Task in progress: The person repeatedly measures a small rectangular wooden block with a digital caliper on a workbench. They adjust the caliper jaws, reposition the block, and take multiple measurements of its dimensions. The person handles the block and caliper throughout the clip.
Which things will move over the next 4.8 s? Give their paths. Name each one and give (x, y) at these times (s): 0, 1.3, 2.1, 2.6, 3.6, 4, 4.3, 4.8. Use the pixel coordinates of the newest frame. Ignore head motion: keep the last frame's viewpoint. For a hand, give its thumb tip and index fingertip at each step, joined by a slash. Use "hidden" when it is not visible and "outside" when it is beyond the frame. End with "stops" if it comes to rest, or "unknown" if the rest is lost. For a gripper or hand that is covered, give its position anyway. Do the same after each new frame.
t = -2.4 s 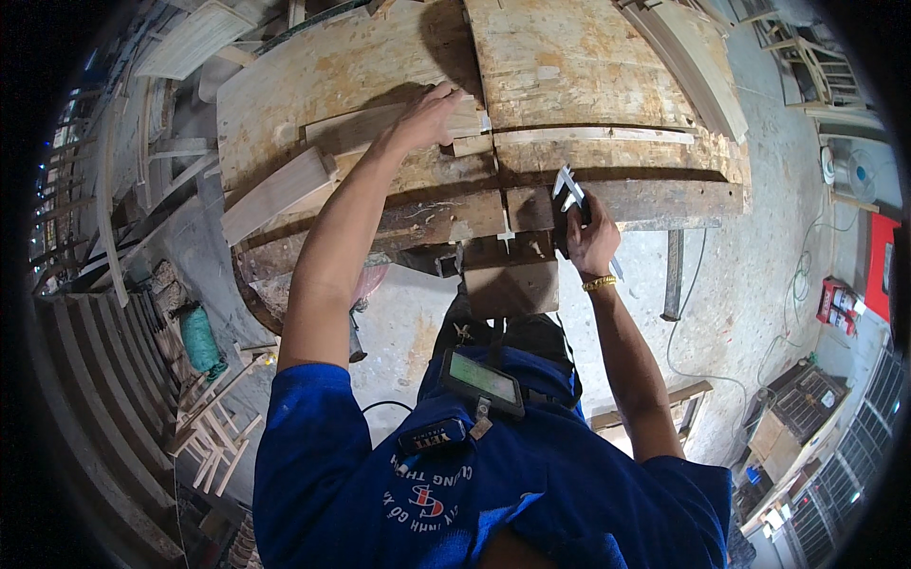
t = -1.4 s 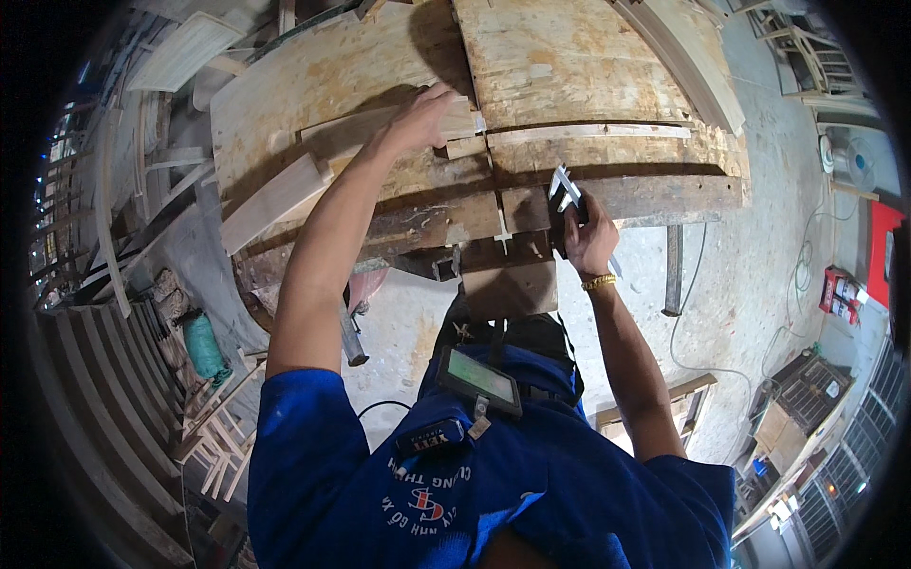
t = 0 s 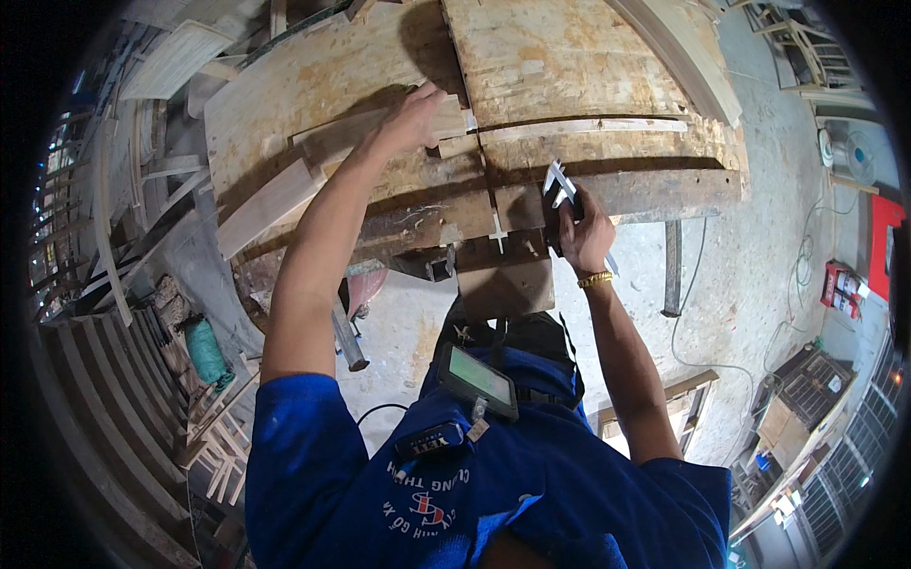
metal caliper: (568, 193) (563, 189) (663, 152) (738, 228) (712, 260) (713, 253) (643, 340) (652, 270)
wooden slat with tenon: (380, 131) (374, 127) (396, 120) (374, 145) (409, 172) (585, 56) (679, 41) (685, 42)
left hand: (430, 144)/(440, 92) (427, 140)/(437, 86) (447, 156)/(505, 57) (506, 221)/(695, 73) (519, 266)/(692, 129) (627, 139)/(714, 112) (696, 91)/(741, 91) (645, 178)/(660, 124)
right hand: (564, 202)/(572, 183) (560, 196)/(569, 179) (660, 179)/(671, 134) (741, 258)/(772, 193) (713, 287)/(734, 227) (701, 275)/(708, 259) (636, 350)/(641, 343) (647, 284)/(653, 270)

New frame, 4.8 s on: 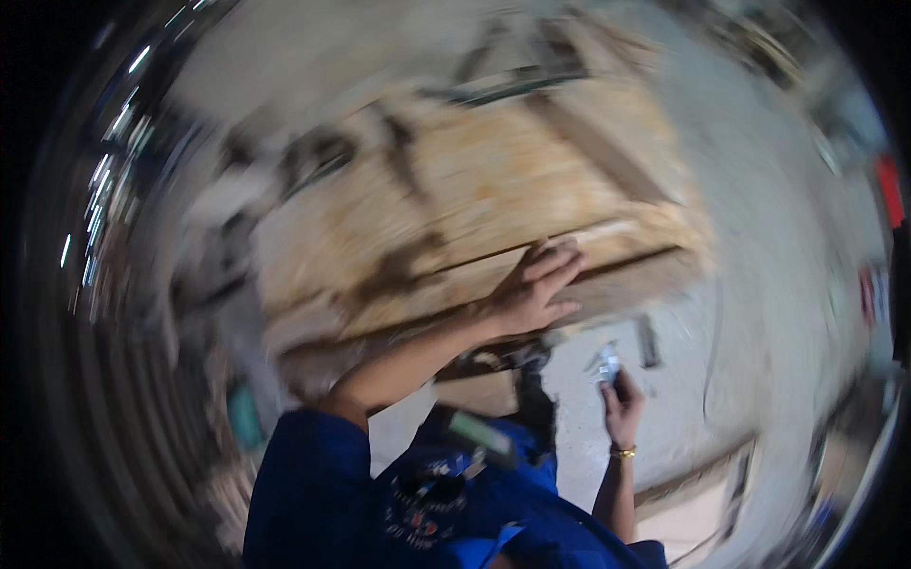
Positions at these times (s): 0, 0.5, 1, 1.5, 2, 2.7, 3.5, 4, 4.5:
metal caliper: (609, 368) (522, 309) (521, 313) stops
wooden slat with tenon: (303, 323) (293, 329) (369, 276) stops
left hand: (568, 297)/(574, 246) (333, 330)/(320, 293) (420, 278)/(420, 240) stops
right hand: (602, 383)/(612, 368) (527, 325)/(525, 301) stops

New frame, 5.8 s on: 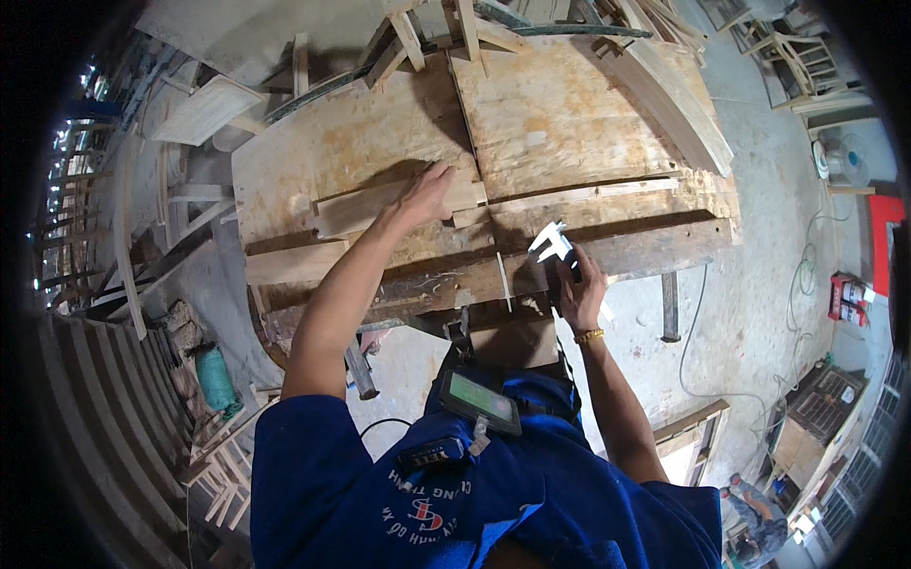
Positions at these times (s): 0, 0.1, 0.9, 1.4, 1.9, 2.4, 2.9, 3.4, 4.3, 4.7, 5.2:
wooden slat with tenon: (397, 203) (396, 203) (398, 202) (397, 202) (397, 202) (400, 203) (397, 203) (397, 200) (395, 199) (400, 202) (680, 98)
plywood sliding saw table: (481, 178) (480, 177) (481, 181) (481, 180) (482, 180) (484, 182) (483, 183) (483, 184) (481, 188) (491, 170) (582, 157)
left hand: (447, 214)/(450, 170) (445, 214)/(448, 170) (447, 209)/(452, 165) (447, 213)/(451, 169) (446, 211)/(449, 172) (447, 212)/(451, 175) (445, 214)/(449, 175) (446, 208)/(450, 170) (445, 204)/(451, 169) (433, 215)/(436, 171) (669, 115)/(704, 99)
right hand: (560, 266)/(570, 243) (559, 263)/(569, 241) (559, 261)/(568, 243) (559, 261)/(568, 242) (559, 261)/(567, 243) (558, 261)/(566, 244) (558, 262)/(568, 244) (557, 258)/(565, 241) (555, 257)/(565, 242) (556, 268)/(567, 248) (541, 277)/(555, 249)

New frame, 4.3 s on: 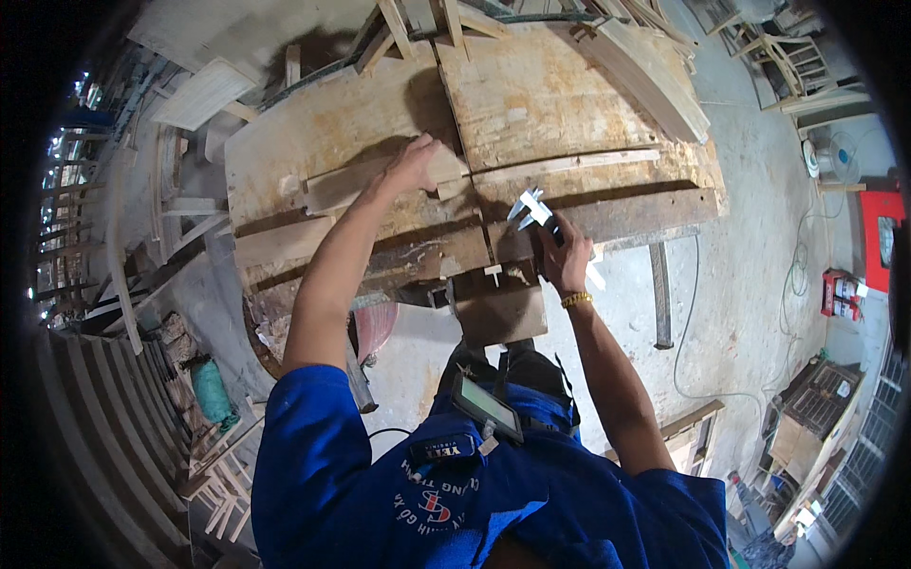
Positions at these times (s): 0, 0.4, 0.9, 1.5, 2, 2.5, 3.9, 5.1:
metal caliper: (545, 218) (547, 227) (538, 234) (541, 226) (555, 224) stops
wooden slat with tenon: (384, 178) (389, 179) (656, 75) stops
wooden slat with tenon: (283, 242) (283, 242) (278, 243) (272, 246) (353, 203) (386, 185) stops
plywood sliding saw table: (465, 154) (477, 131) (568, 126) (430, 138) (430, 138) (430, 138) (460, 134) (455, 146)
left hand: (433, 182)/(439, 149) (421, 193)/(425, 150) (648, 91)/(681, 75) (343, 215)/(343, 166) (390, 206)/(388, 156) (425, 197)/(435, 149) stops
right hand: (542, 228)/(552, 214) (542, 240)/(553, 220) (528, 248)/(541, 219) (538, 240)/(546, 218) (552, 237)/(556, 221) stops

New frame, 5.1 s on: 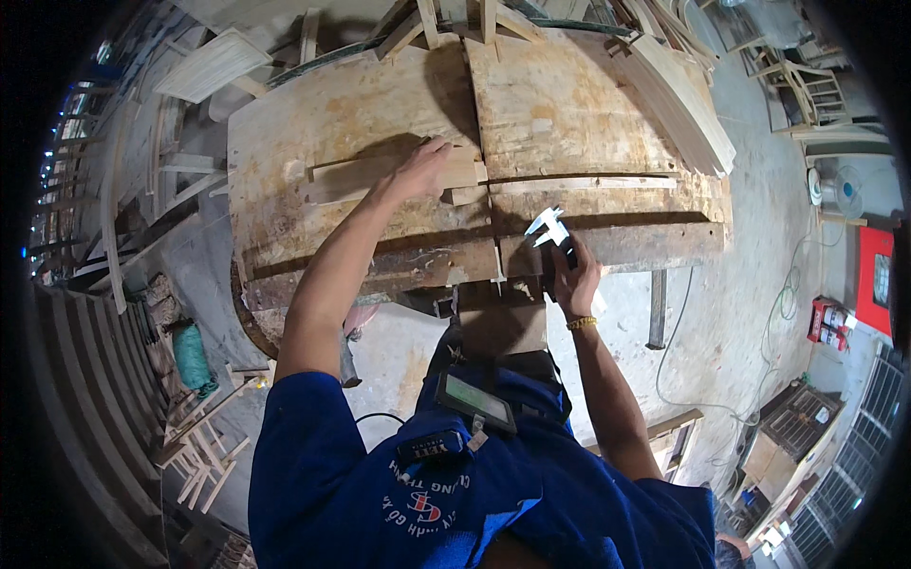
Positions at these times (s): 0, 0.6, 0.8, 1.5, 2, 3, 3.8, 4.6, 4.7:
metal caliper: (561, 238) (563, 238) (563, 239) (561, 234) (561, 232) (560, 232) (552, 234) (574, 279) hidden
wooden slat with tenon: (394, 175) (400, 173) (400, 174) (397, 171) (397, 171) (396, 170) (387, 173) (601, 175) (721, 146)
plywood sliding saw table: (481, 161) (490, 158) (490, 159) (485, 163) (486, 164) (484, 165) (473, 160) (665, 166) (665, 166)
left hand: (434, 190)/(447, 145) (433, 188)/(448, 141) (456, 183)/(452, 141) (441, 180)/(452, 145) (434, 192)/(452, 140) (429, 186)/(449, 137) (435, 181)/(443, 140) (561, 183)/(624, 138) (696, 152)/(746, 151)
right hand: (555, 251)/(565, 232) (554, 249)/(564, 233) (556, 249)/(567, 232) (556, 246)/(565, 231) (556, 245)/(567, 230) (557, 244)/(567, 229) (547, 246)/(558, 230) (576, 264)/(565, 262) (587, 246)/(581, 241)

